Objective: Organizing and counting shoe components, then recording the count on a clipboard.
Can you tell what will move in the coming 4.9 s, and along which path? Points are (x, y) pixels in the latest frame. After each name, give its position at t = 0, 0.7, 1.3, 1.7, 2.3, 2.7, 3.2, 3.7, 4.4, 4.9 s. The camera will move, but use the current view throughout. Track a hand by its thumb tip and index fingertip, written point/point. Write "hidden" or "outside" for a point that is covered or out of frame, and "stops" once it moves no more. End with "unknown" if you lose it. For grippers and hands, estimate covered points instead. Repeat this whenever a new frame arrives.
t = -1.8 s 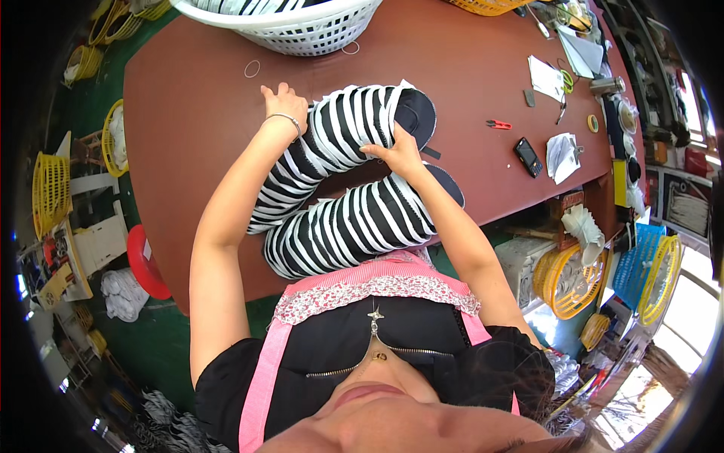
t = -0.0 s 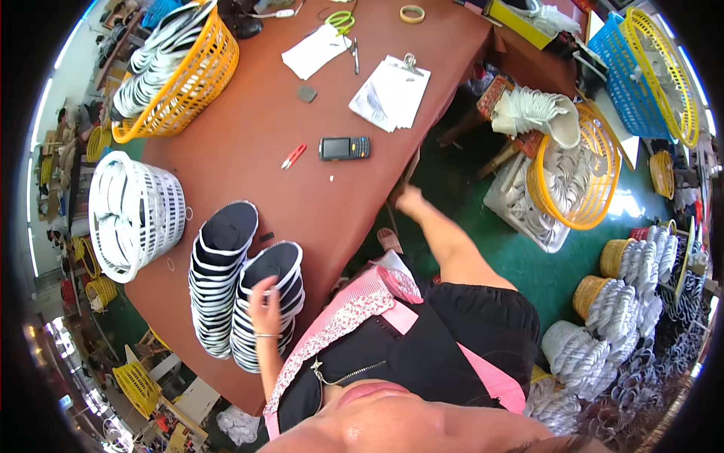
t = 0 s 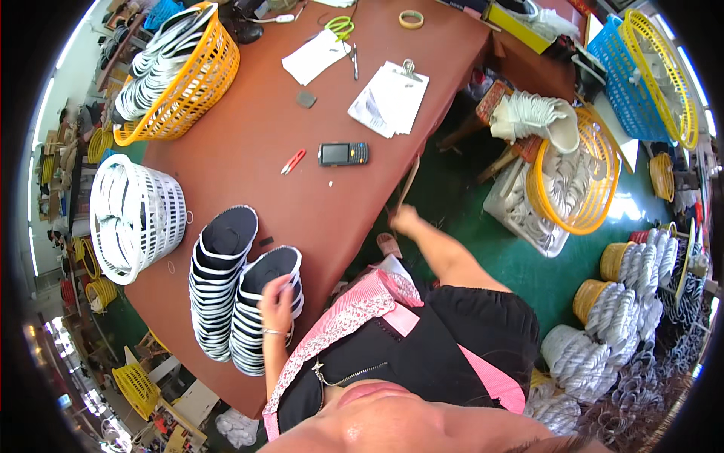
tan fabric strap: (408, 185) (327, 232) (329, 253) (290, 287) (269, 259) (303, 241) (315, 247) (332, 257) (346, 261) (343, 261)
left hand: (285, 291)/(284, 281) (177, 280)/(181, 265) (274, 273)/(274, 254) (298, 280)/(279, 267) (254, 366)/(247, 368) (255, 364)/(242, 353) (252, 353)/(241, 342) (257, 341)/(236, 331) (259, 316)/(236, 304) (266, 305)/(262, 303)
right hand: (392, 220)/(394, 215) (413, 194)/(423, 202) (328, 225)/(326, 219) (303, 277)/(301, 282) (275, 260)/(281, 257) (289, 229)/(294, 228) (304, 233)/(306, 230) (322, 237)/(326, 237) (334, 240)/(337, 239) (330, 241)/(334, 241)

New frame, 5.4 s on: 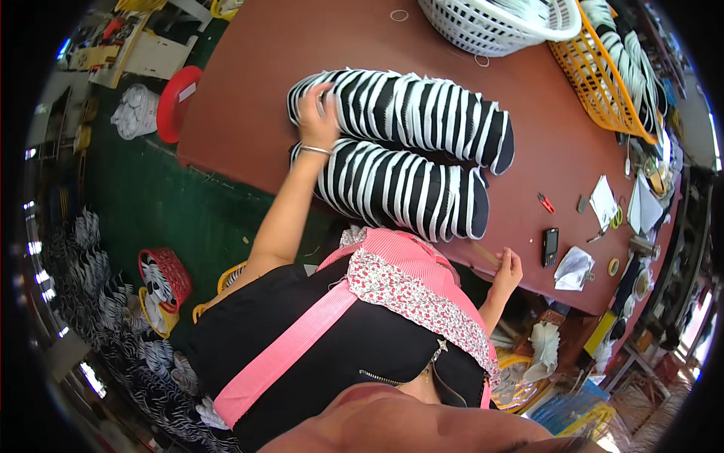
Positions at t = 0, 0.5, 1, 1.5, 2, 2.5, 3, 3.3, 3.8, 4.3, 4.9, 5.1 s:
stack of black shoe uppers with white edges: (394, 189) (394, 189) (394, 189) (394, 189) (394, 189) (394, 189) (394, 189) (394, 189) (394, 189) (394, 189) (394, 189) (380, 196)
tan fabric strap: (485, 256) (486, 248) (480, 249) (474, 255) (469, 263) (467, 271) (473, 267) (475, 269) (472, 267) (514, 241) (545, 211) (545, 211)
left hand: (337, 102)/(330, 92) (296, 106)/(303, 83) (322, 99)/(317, 79) (364, 104)/(348, 83) (360, 101)/(388, 94) (396, 108)/(412, 85) (441, 116)/(428, 95) (436, 115)/(472, 100) (445, 115)/(473, 118) (462, 134)/(480, 129) (319, 149)/(308, 137) (274, 140)/(266, 147)
right hand: (507, 250)/(503, 247) (509, 237)/(504, 236) (502, 238)/(498, 237) (496, 245)/(491, 246) (493, 254)/(488, 254) (493, 266)/(489, 264) (500, 261)/(495, 259) (504, 262)/(499, 260) (500, 261)/(495, 260) (559, 198)/(559, 191) (484, 171)/(476, 177) (457, 181)/(444, 198)

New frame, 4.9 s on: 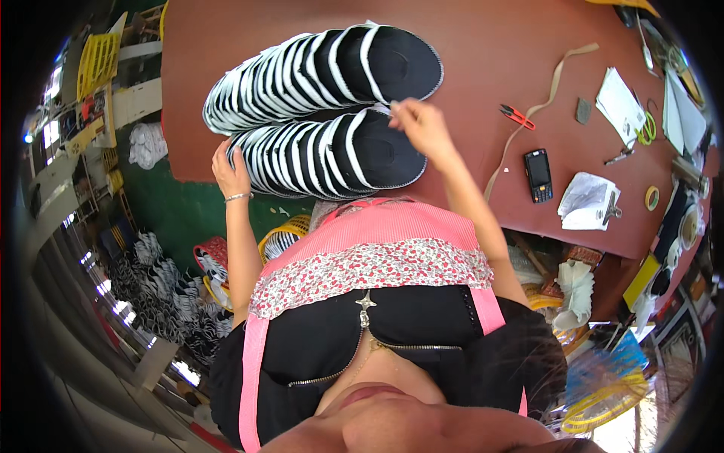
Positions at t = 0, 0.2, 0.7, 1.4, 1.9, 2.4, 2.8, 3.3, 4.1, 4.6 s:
stack of black shoe uppers with white edges: (326, 156) (324, 155) (327, 167) (359, 151) (359, 154) (365, 157) (364, 161) (356, 163) (346, 162) (341, 159)
left hand: (235, 148)/(227, 140) (220, 145)/(223, 149) (243, 143)/(254, 145) (260, 174)/(270, 166) (257, 168)/(246, 156) (260, 166)/(261, 156) (269, 168)/(282, 158) (285, 169)/(280, 152) (292, 163)/(305, 158) (304, 167)/(311, 152)
right hand: (396, 104)/(395, 112) (362, 127)/(368, 145) (333, 165)/(342, 159) (375, 205)/(388, 183) (390, 210)/(393, 196) (387, 211)/(400, 189) (383, 212)/(395, 191) (372, 214)/(387, 193) (363, 214)/(380, 191) (355, 211)/(374, 190)

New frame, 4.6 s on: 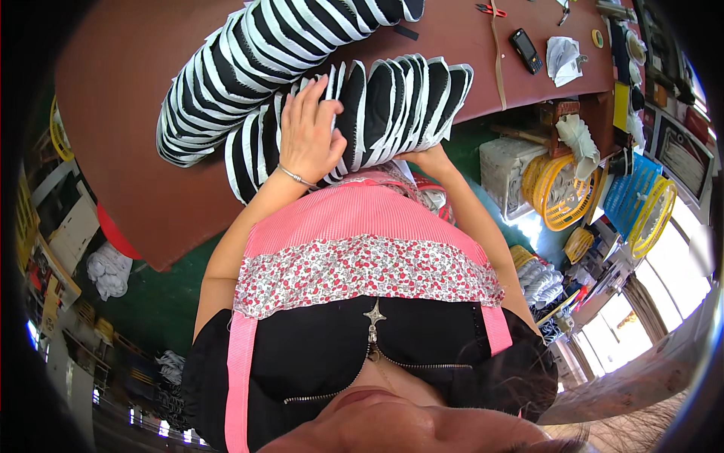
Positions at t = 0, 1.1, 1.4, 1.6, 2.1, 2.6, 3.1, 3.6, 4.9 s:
left hand: (339, 130)/(343, 106) (359, 121)/(389, 120) (369, 117)/(369, 102) (378, 120)/(367, 103) (382, 118)/(385, 101) (389, 115)/(420, 99) (395, 113)/(383, 69) (230, 167)/(234, 161) (172, 154)/(177, 139)
right hand: (395, 160)/(398, 132) (384, 160)/(389, 131) (381, 160)/(385, 134) (382, 160)/(385, 135) (377, 163)/(382, 129) (374, 161)/(386, 119) (372, 160)/(381, 125) (386, 151)/(386, 131) (357, 20)/(356, 2)

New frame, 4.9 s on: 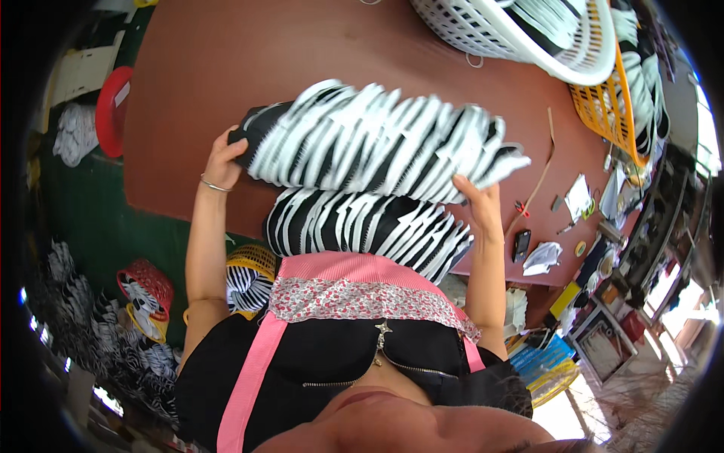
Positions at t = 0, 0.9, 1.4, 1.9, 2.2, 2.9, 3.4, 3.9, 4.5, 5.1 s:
stack of black shoe uppers with white edges: (379, 145) (398, 135) (395, 138) (388, 136) (387, 134) (386, 136) (385, 133) (388, 132) (395, 131) (399, 133)
left hand: (241, 137)/(252, 124) (279, 130)/(298, 113) (312, 148)/(279, 116) (293, 134)/(316, 123) (323, 146)/(303, 108) (335, 138)/(326, 116) (324, 127)/(342, 109) (386, 145)/(353, 123) (393, 145)/(385, 117) (399, 155)/(429, 156)
right hand: (454, 178)/(461, 157) (462, 189)/(465, 178) (462, 194)/(464, 182) (461, 196)/(461, 185) (460, 198)/(459, 186) (458, 199)/(459, 186) (455, 200)/(455, 191) (451, 200)/(449, 199) (438, 202)/(441, 194) (432, 196)/(438, 184)

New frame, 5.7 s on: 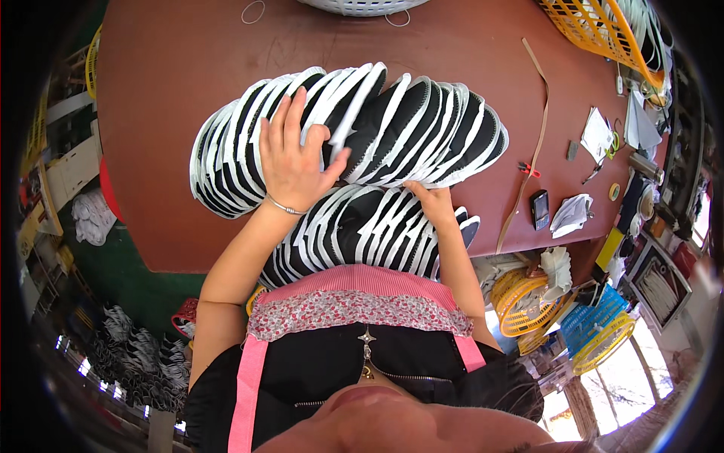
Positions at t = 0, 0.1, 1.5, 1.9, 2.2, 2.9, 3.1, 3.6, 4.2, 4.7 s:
stack of black shoe uppers with white edges: (342, 130) (343, 130) (354, 127) (361, 125) (366, 120) (369, 119) (368, 116) (375, 115) (334, 106) (317, 116)
left hand: (340, 149)/(323, 135) (332, 146)/(324, 132) (388, 144)/(373, 121) (395, 148)/(429, 145) (407, 148)/(397, 122) (420, 145)/(450, 146) (428, 152)/(427, 129) (423, 134)/(427, 118) (192, 142)/(180, 142) (216, 122)/(220, 125)
right hand: (404, 185)/(412, 166) (404, 185)/(411, 166) (400, 175)/(402, 160) (397, 173)/(402, 154) (397, 169)/(399, 156) (405, 163)/(395, 155) (399, 164)/(391, 162) (415, 170)/(403, 160) (383, 150)/(394, 120) (386, 125)/(403, 112)

